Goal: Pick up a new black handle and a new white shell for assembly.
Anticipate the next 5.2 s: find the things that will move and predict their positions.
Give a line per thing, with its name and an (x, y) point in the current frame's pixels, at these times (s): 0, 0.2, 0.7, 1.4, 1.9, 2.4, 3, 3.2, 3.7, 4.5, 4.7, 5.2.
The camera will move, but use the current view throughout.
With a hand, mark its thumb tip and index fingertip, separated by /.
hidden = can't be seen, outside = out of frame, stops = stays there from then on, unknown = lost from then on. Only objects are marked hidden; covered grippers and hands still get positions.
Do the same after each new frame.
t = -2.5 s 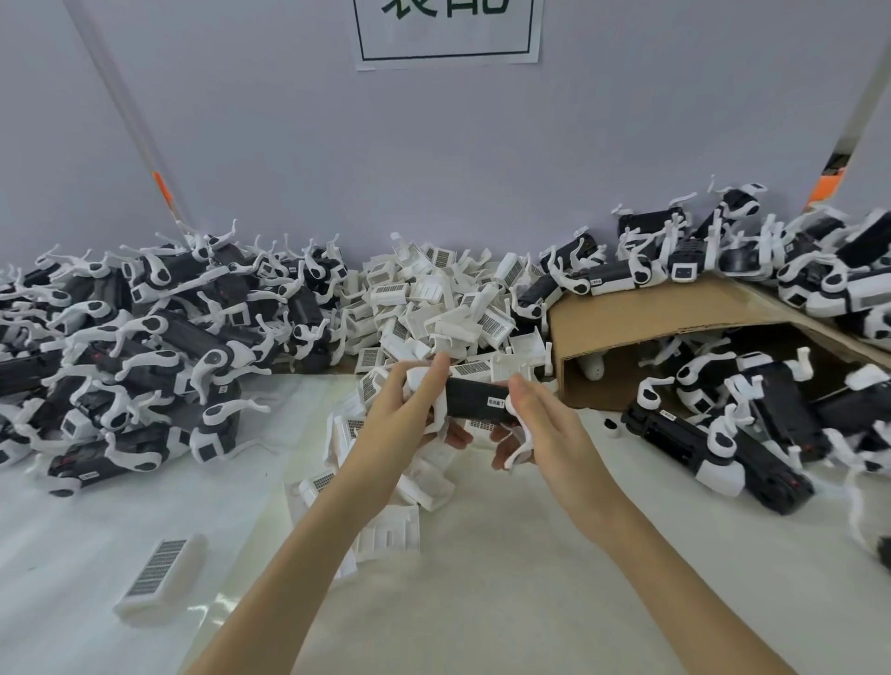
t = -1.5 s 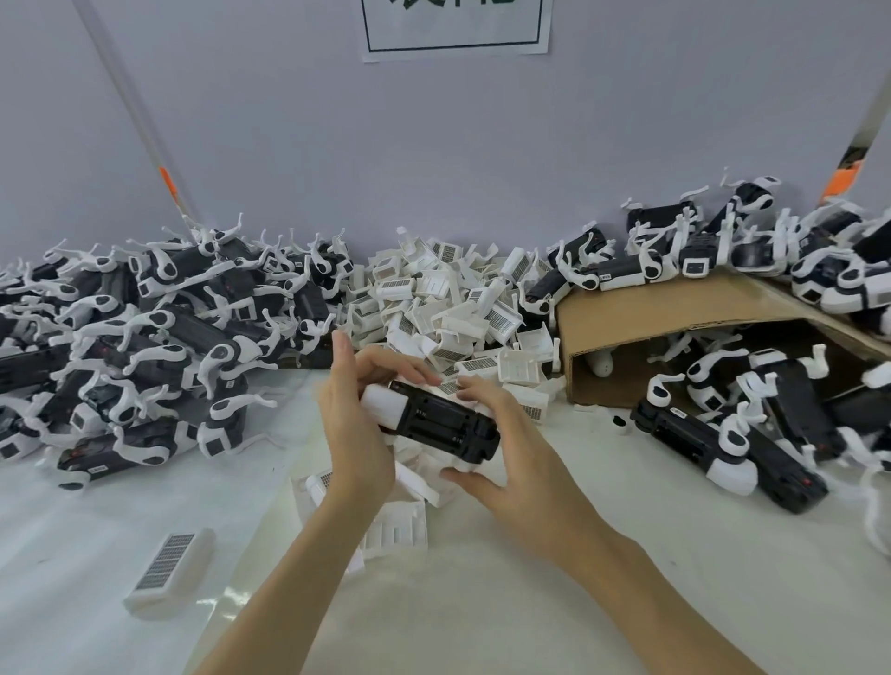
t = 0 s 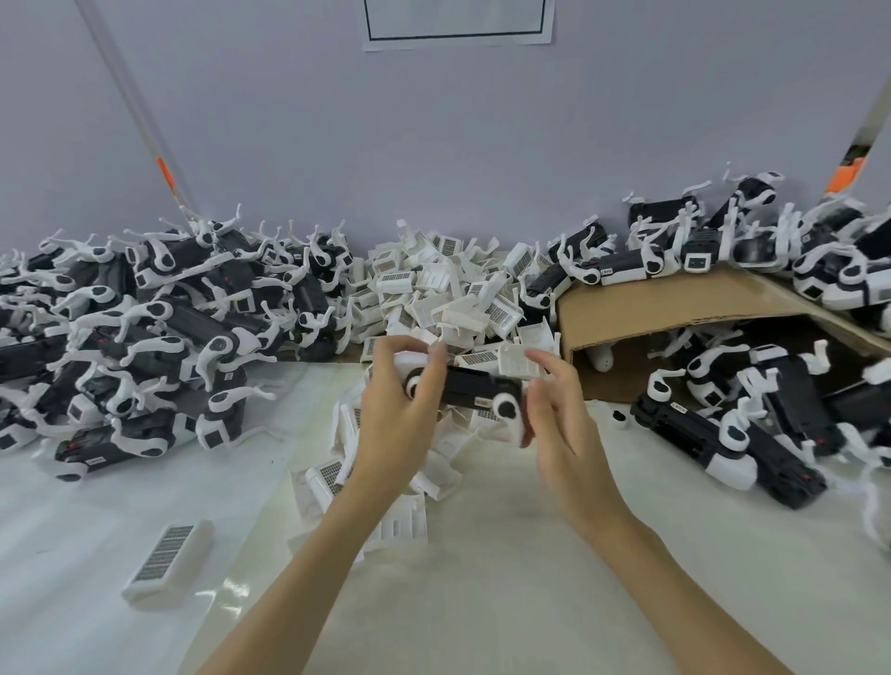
black handle with white legs: (462, 387) (402, 362) (412, 368) (468, 405) (471, 419) (505, 401) (501, 396) (504, 399) (508, 402) (493, 400) (495, 379) (497, 405)
white shell with barcode: (452, 437) (468, 446) (505, 399) (492, 376) (481, 404) (515, 385) (507, 377) (511, 382) (516, 382) (502, 396) (504, 382) (508, 409)
left hand: (440, 345)/(427, 347) (363, 333)/(363, 346) (374, 338)/(375, 351) (439, 353)/(437, 366) (447, 351)/(455, 375) (497, 398)/(499, 361) (488, 395)/(490, 356) (492, 396)/(494, 358) (502, 405)/(508, 369) (509, 400)/(481, 332) (490, 387)/(469, 345) (495, 418)/(476, 395)
right hand: (529, 379)/(519, 357) (450, 443)/(461, 442) (503, 411)/(516, 374) (522, 386)/(512, 381) (502, 403)/(475, 387) (495, 417)/(520, 380) (494, 413)/(516, 371) (494, 414)/(526, 387) (501, 416)/(516, 385) (508, 405)/(502, 377) (505, 403)/(516, 359) (497, 429)/(505, 397)

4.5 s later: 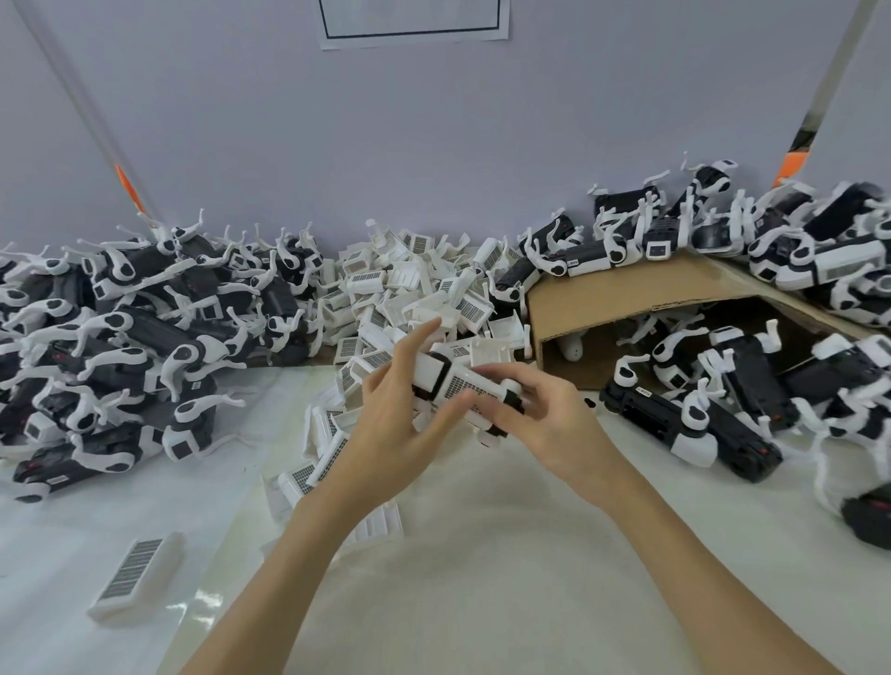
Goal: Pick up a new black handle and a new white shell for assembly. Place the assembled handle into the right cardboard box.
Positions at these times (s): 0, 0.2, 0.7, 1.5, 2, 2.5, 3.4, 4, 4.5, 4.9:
black handle with white legs: (462, 394) (463, 373) (467, 398) (449, 388) (456, 397) (435, 388) (776, 205) stops
white shell with barcode: (469, 390) (471, 376) (477, 402) (466, 394) (468, 389) (446, 378) hidden hidden hidden hidden
black handle with white legs: (189, 419) (189, 419) (189, 419) (189, 419) (189, 419) (189, 419) (181, 419) (377, 355) (487, 410) (475, 424)
left hand: (475, 393)/(446, 327) (456, 381)/(435, 340) (464, 411)/(445, 390) (458, 384)/(430, 367) (456, 363)/(434, 369) (427, 347)/(415, 358) (254, 414)/(227, 398) (350, 360)/(376, 347) (460, 410)/(494, 383) (470, 447)/(474, 356)
right hand: (476, 398)/(470, 371) (473, 396)/(482, 352) (467, 422)/(474, 390) (453, 422)/(466, 361) (456, 415)/(462, 371) (453, 411)/(451, 367) (509, 373)/(485, 388) (496, 385)/(537, 418) (512, 371)/(493, 410) (508, 383)/(476, 421)

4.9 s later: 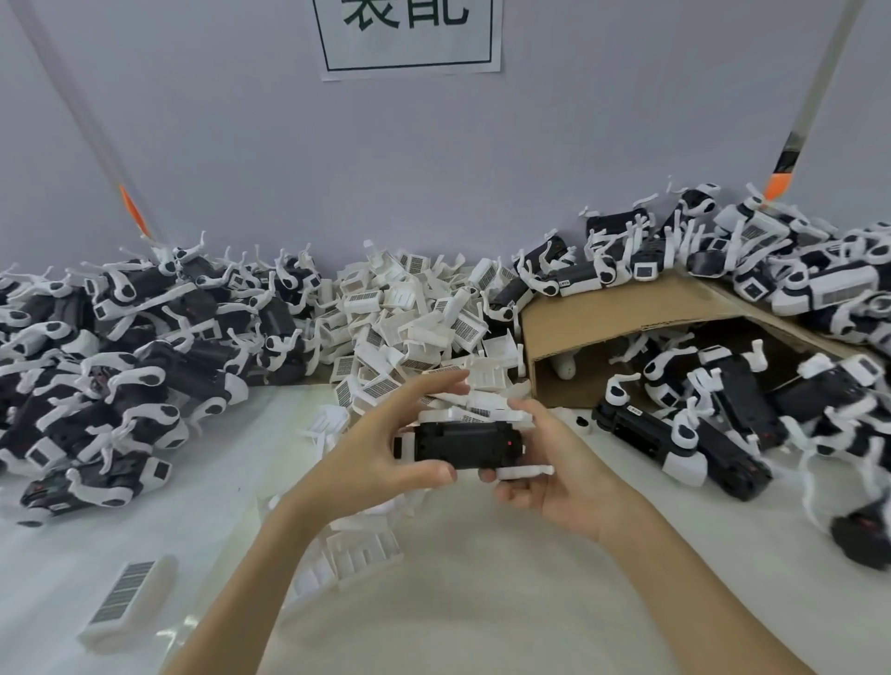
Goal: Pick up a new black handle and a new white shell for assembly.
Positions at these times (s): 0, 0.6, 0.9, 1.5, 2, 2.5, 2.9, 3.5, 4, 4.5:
black handle with white legs: (466, 444) (444, 415) (457, 410) (537, 438) (520, 446) (507, 427) (482, 413) (437, 404) (426, 400) (450, 432)
left hand: (460, 467)/(465, 376) (447, 398)/(426, 401) (421, 367)/(439, 394) (483, 454)/(460, 348) (513, 485)/(485, 407) (521, 462)/(501, 378) (470, 403)/(450, 347) (440, 388)/(410, 344) (452, 424)/(385, 336) (427, 380)/(424, 412)
right hand: (500, 403)/(468, 440) (501, 377)/(460, 393) (490, 383)/(489, 364) (524, 385)/(495, 413) (506, 429)/(476, 460) (496, 413)/(458, 423) (508, 388)/(464, 427) (450, 442)/(479, 349) (446, 441)/(486, 339) (484, 393)/(460, 429)

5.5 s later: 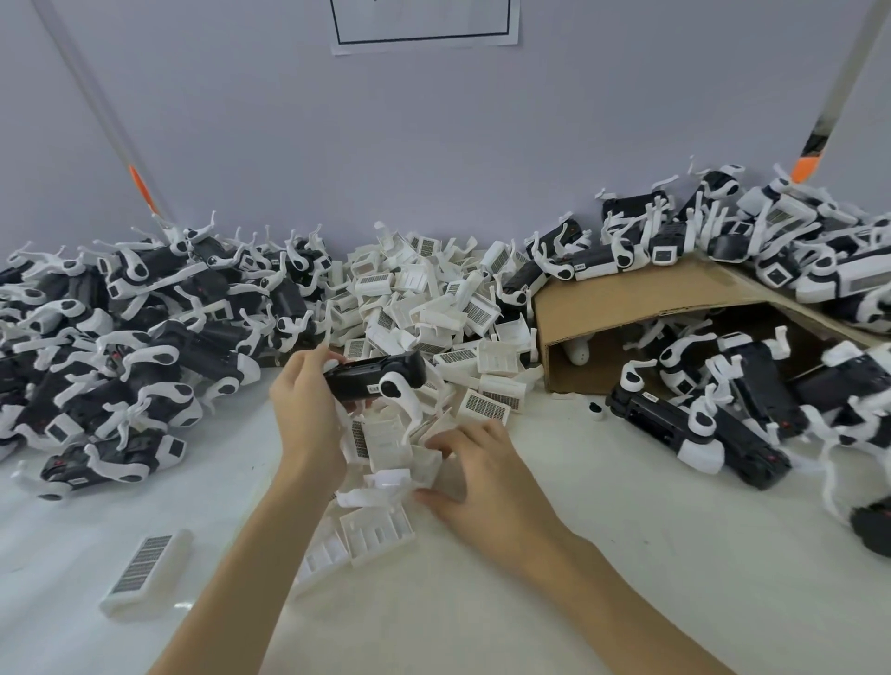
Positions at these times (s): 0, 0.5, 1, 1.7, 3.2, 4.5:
black handle with white legs: (373, 377) (390, 379) (443, 423) (452, 432) (464, 426) (470, 419)
white shell with barcode: (441, 473) (482, 401) (513, 397) (506, 386) (466, 411) (480, 410)
left hand: (335, 357)/(344, 366) (344, 352)/(361, 361) (411, 358)/(418, 385) (419, 354)/(424, 392) (412, 352)/(440, 374) (468, 424)/(464, 390)
right hand: (413, 489)/(422, 440) (501, 390)/(501, 371) (529, 374)/(515, 362) (497, 389)/(511, 402) (459, 429)/(455, 391) (463, 438)/(475, 398)

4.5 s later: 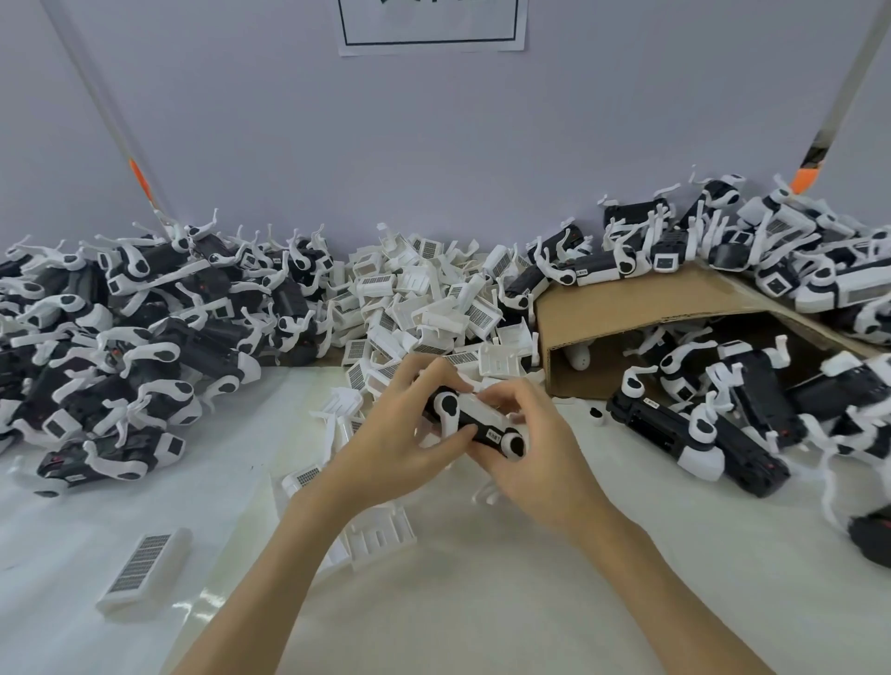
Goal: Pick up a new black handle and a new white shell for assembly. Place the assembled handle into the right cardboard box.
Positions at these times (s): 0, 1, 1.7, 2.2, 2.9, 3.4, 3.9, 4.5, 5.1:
black handle with white legs: (473, 422) (481, 403) (499, 413) (502, 417) (482, 426) (505, 405) (547, 284) (744, 214) (744, 214)
white shell with barcode: (483, 413) (487, 410) (508, 414) (512, 420) (495, 421) (514, 395) (621, 307) (747, 203) (747, 203)
black handle with white legs: (665, 433) (665, 433) (665, 433) (665, 433) (665, 433) (665, 433) (663, 427) (660, 420) (537, 394)
left hand: (471, 427)/(468, 393) (468, 413)/(461, 373) (469, 406)/(461, 384) (470, 413)/(462, 391) (464, 382)/(447, 389) (447, 367)/(446, 373) (389, 357)/(390, 360) (390, 368)/(389, 379) (478, 409)/(465, 377)
right hand: (466, 441)/(478, 401) (477, 421)/(491, 382) (466, 421)/(467, 384) (464, 432)/(472, 390) (461, 447)/(465, 386) (478, 427)/(489, 370) (568, 296)/(549, 303) (593, 406)/(601, 374) (530, 398)/(557, 332)

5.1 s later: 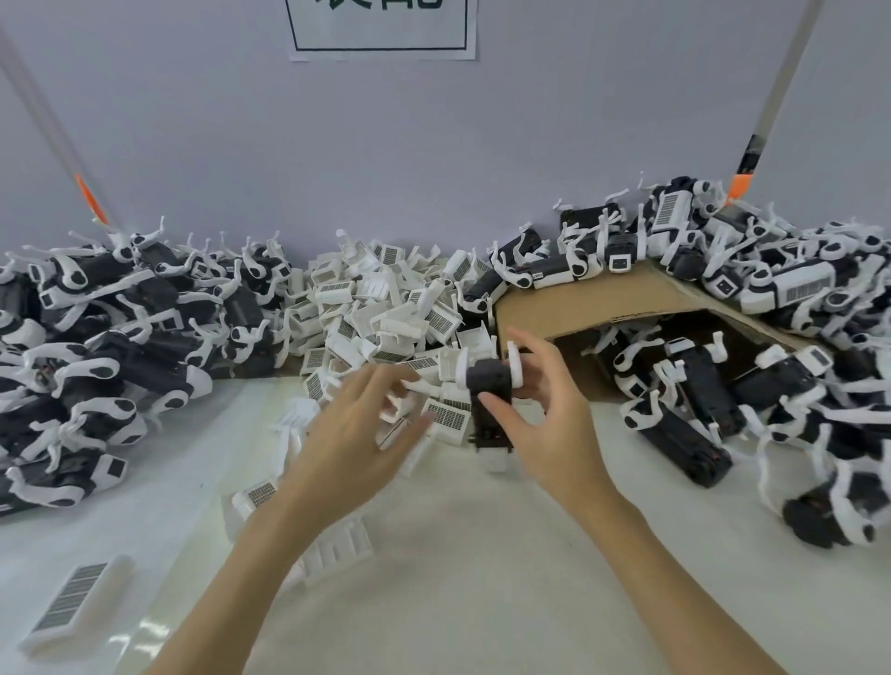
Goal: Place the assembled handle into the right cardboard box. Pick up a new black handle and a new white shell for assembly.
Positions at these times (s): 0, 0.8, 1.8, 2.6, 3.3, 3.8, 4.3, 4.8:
black handle with white legs: (489, 397) (436, 398) (528, 389) (507, 422) stops
black handle with white legs: (159, 369) (159, 369) (159, 369) (159, 369) (167, 376) (251, 341) (477, 426) (450, 412)
left hand: (432, 414)/(420, 382) (407, 375)/(410, 375) (408, 382)/(403, 367) (187, 431)/(170, 380) (235, 387)/(216, 395) (311, 361)/(288, 353) (469, 463)/(455, 413) (433, 400)/(403, 354)
right hand: (485, 400)/(509, 334) (483, 382)/(478, 375) (565, 371)/(534, 391) (522, 403)/(508, 403) (514, 404)/(500, 408) (498, 407)/(483, 413) (476, 398)/(455, 403) (500, 376)/(462, 380)

